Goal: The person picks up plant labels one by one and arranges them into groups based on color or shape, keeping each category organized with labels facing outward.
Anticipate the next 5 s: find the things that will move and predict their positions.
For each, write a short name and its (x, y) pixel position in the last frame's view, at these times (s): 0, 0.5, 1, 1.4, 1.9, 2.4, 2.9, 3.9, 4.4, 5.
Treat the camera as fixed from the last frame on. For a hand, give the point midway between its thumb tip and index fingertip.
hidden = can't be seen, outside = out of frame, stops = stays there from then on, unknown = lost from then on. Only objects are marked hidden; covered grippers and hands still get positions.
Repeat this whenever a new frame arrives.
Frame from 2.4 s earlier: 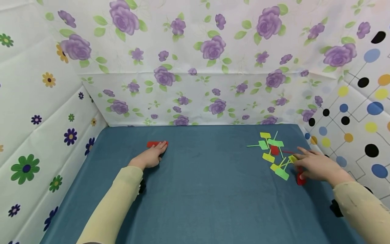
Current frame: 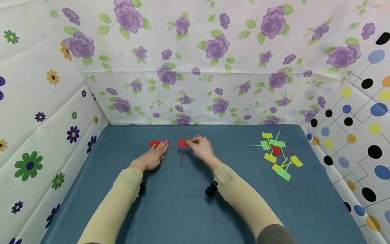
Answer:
red plant label: (182, 143) (177, 141) stops
right hand: (185, 142) (178, 140) (178, 140) (178, 140) (178, 141) (178, 141) (178, 141) (192, 137) (199, 136) (204, 136)

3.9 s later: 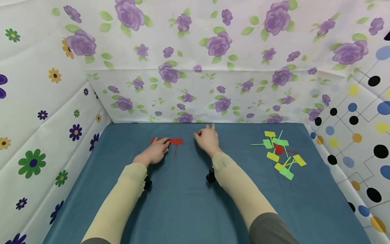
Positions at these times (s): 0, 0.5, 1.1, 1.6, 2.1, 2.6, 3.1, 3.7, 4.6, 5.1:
left hand: (169, 144) (169, 143) (174, 144) (177, 146) unknown
right hand: (194, 135) (201, 135) (206, 134) (216, 138) (218, 140) (229, 146) (261, 146) (277, 148) stops

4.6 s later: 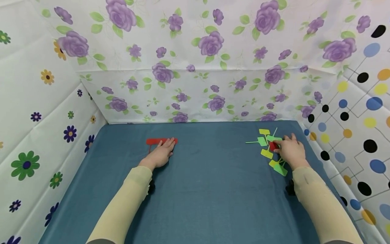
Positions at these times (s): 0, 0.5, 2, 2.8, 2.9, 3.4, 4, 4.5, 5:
red plant label: (274, 146) (274, 146) (275, 151) (268, 147) (263, 146) (231, 142) (202, 141) (188, 140) (182, 141)
right hand: (269, 146) (270, 145) (274, 148) (269, 145) (263, 145) (232, 140) (204, 140) (189, 139) (187, 141)

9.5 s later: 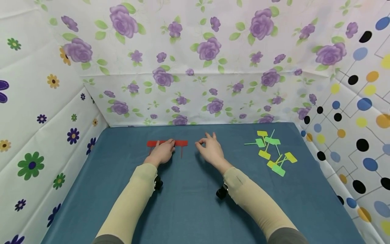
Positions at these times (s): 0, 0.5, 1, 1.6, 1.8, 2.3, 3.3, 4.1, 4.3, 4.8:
left hand: (174, 144) (175, 144) (184, 147) stops
right hand: (194, 144) (194, 144) (202, 146) (205, 148) (206, 149) (218, 149) (274, 145) (271, 141) stops

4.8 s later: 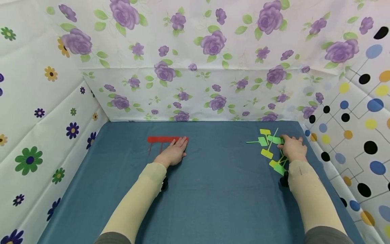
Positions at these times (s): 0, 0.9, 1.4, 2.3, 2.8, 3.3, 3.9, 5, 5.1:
green plant label: (278, 141) (283, 144) (283, 143) (240, 138) (215, 140) (205, 138) (195, 139) stops
right hand: (275, 140) (280, 145) (282, 141) (241, 135) (217, 137) (207, 135) (197, 136) stops

